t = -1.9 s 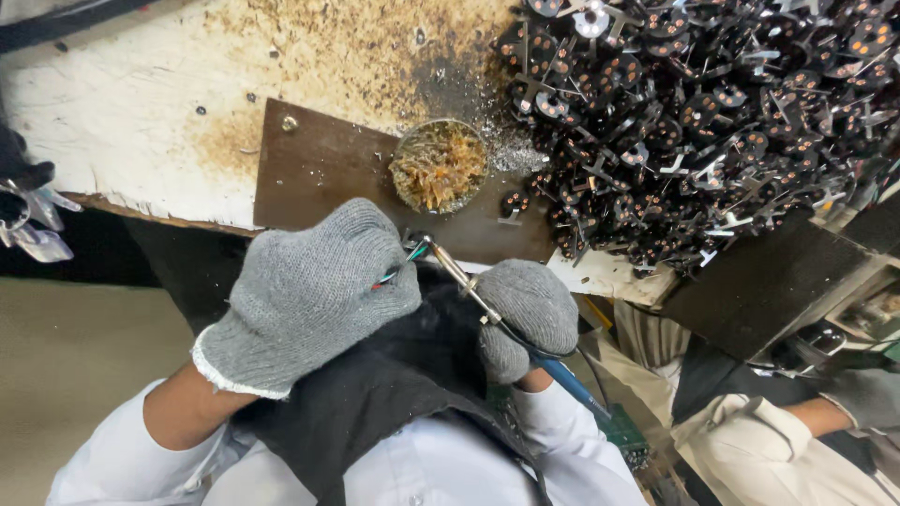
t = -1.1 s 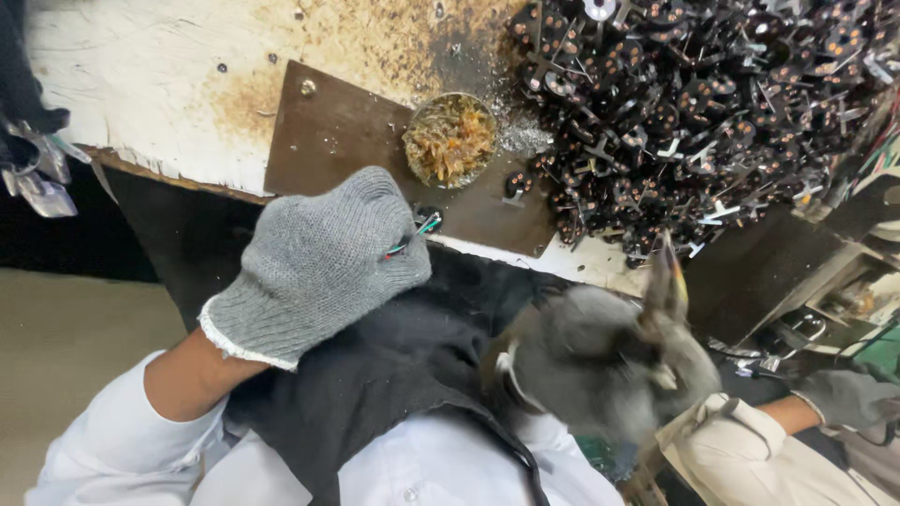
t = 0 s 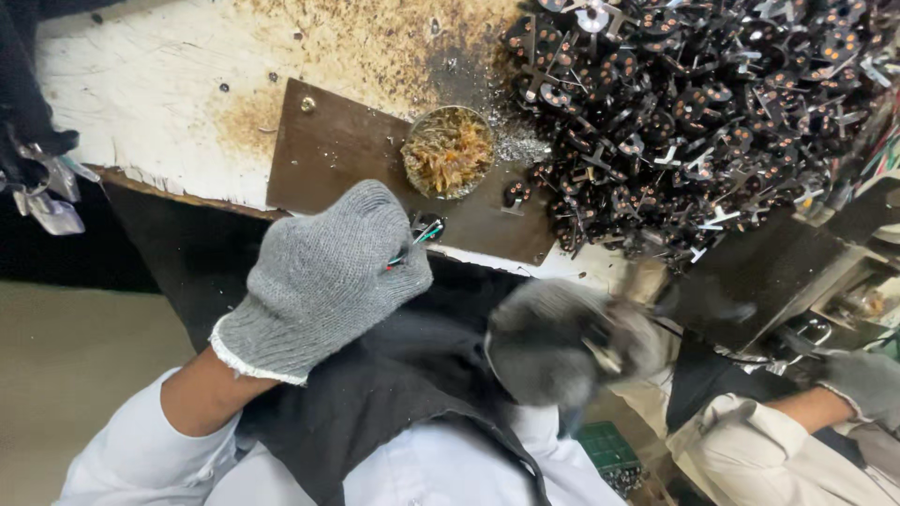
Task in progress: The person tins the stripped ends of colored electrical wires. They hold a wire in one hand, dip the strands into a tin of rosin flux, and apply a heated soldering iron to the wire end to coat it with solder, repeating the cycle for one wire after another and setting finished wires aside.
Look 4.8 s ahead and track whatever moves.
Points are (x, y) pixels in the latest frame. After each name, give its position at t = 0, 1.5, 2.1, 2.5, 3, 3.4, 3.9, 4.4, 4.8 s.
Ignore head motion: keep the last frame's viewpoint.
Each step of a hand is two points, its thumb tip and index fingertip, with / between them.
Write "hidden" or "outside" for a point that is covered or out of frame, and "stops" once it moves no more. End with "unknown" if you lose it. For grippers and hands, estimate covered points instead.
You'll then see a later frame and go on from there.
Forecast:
soldering iron with blue handle: (602, 351) (526, 279) (484, 267) (478, 271) (527, 311) (494, 340) (499, 331) (537, 314) (507, 333)
black cable with red, green and white wires: (402, 256) (388, 266) (399, 238) (395, 245) (402, 253) (410, 250) (416, 243) stops
left hand: (416, 263)/(385, 255) (408, 251)/(388, 258) (424, 219)/(405, 226) (398, 245)/(392, 238) (412, 254)/(395, 253) (418, 264)/(398, 261) (424, 263)/(405, 258) (423, 265)/(405, 257) (421, 269)/(401, 264)
right hand: (538, 284)/(510, 249) (455, 260)/(464, 259) (478, 265)/(452, 223) (425, 259)/(447, 258) (472, 296)/(488, 268) (463, 307)/(468, 290) (476, 322)/(480, 294) (477, 305)/(481, 293) (469, 327)/(474, 305)

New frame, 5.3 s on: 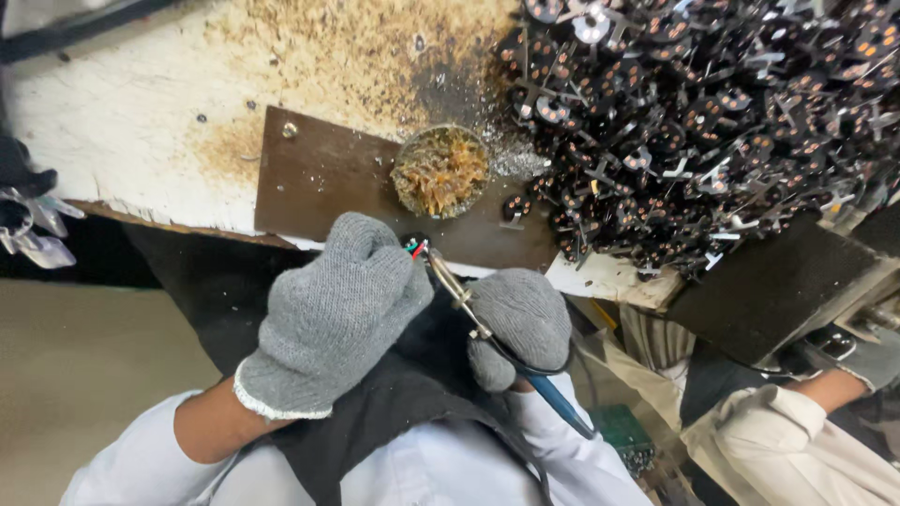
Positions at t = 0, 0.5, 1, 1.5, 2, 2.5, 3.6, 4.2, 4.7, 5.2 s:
soldering iron with blue handle: (495, 343) (512, 336) (642, 371) (536, 268) (539, 261) (546, 283) (537, 270) (502, 273) (491, 288) (490, 262)
black cable with red, green and white wires: (415, 253) (415, 250) (417, 241) (339, 245) (374, 217) (398, 196) (358, 233) (363, 228) (284, 335) hidden
round black connector with metal tab: (415, 245) (415, 245) (420, 241) (348, 232) (380, 213) (404, 193) (383, 207) (384, 209) (347, 263) hidden
round black connector with metal tab: (516, 207) (516, 207) (516, 207) (513, 208) (452, 231) stops
round black connector with metal tab: hidden hidden hidden hidden (533, 212) (497, 228) stops
left hand: (419, 277)/(400, 279) (418, 277)/(402, 271) (428, 265)/(407, 264) (362, 245)/(343, 250) (381, 245)/(362, 243) (405, 225)/(391, 219) (377, 224)/(360, 221) (379, 224)/(358, 226) (236, 282)/(254, 242) unknown
right hand: (473, 332)/(477, 303) (465, 344)/(470, 309) (574, 317)/(591, 292) (495, 248)/(512, 231) (505, 235)/(520, 224) (511, 248)/(529, 234) (507, 253)/(526, 251) (488, 247)/(494, 227) (479, 253)/(487, 237) (483, 230)/(491, 214)

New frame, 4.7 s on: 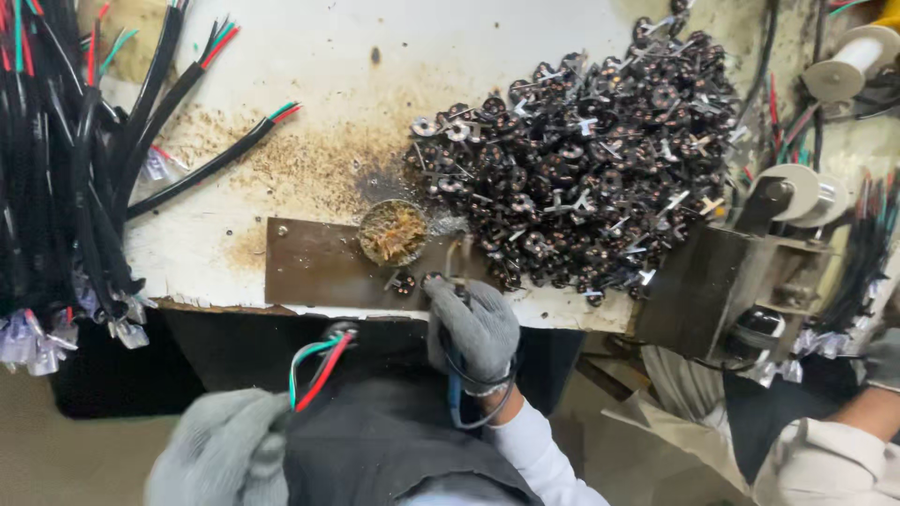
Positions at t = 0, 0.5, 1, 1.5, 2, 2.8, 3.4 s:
soldering iron with blue handle: (453, 330) (456, 314) (514, 340) (493, 319) (475, 358) (497, 334) (503, 337)
black cable with red, green and white wires: (211, 167) (211, 167) (238, 164) outside (418, 353) (417, 343) (405, 356)
right hand: (442, 307)/(437, 288) (447, 290)/(445, 274) (476, 302)/(488, 281) (476, 295)/(482, 268) (462, 330)/(503, 301) (443, 342)/(491, 294) (452, 350)/(496, 301)

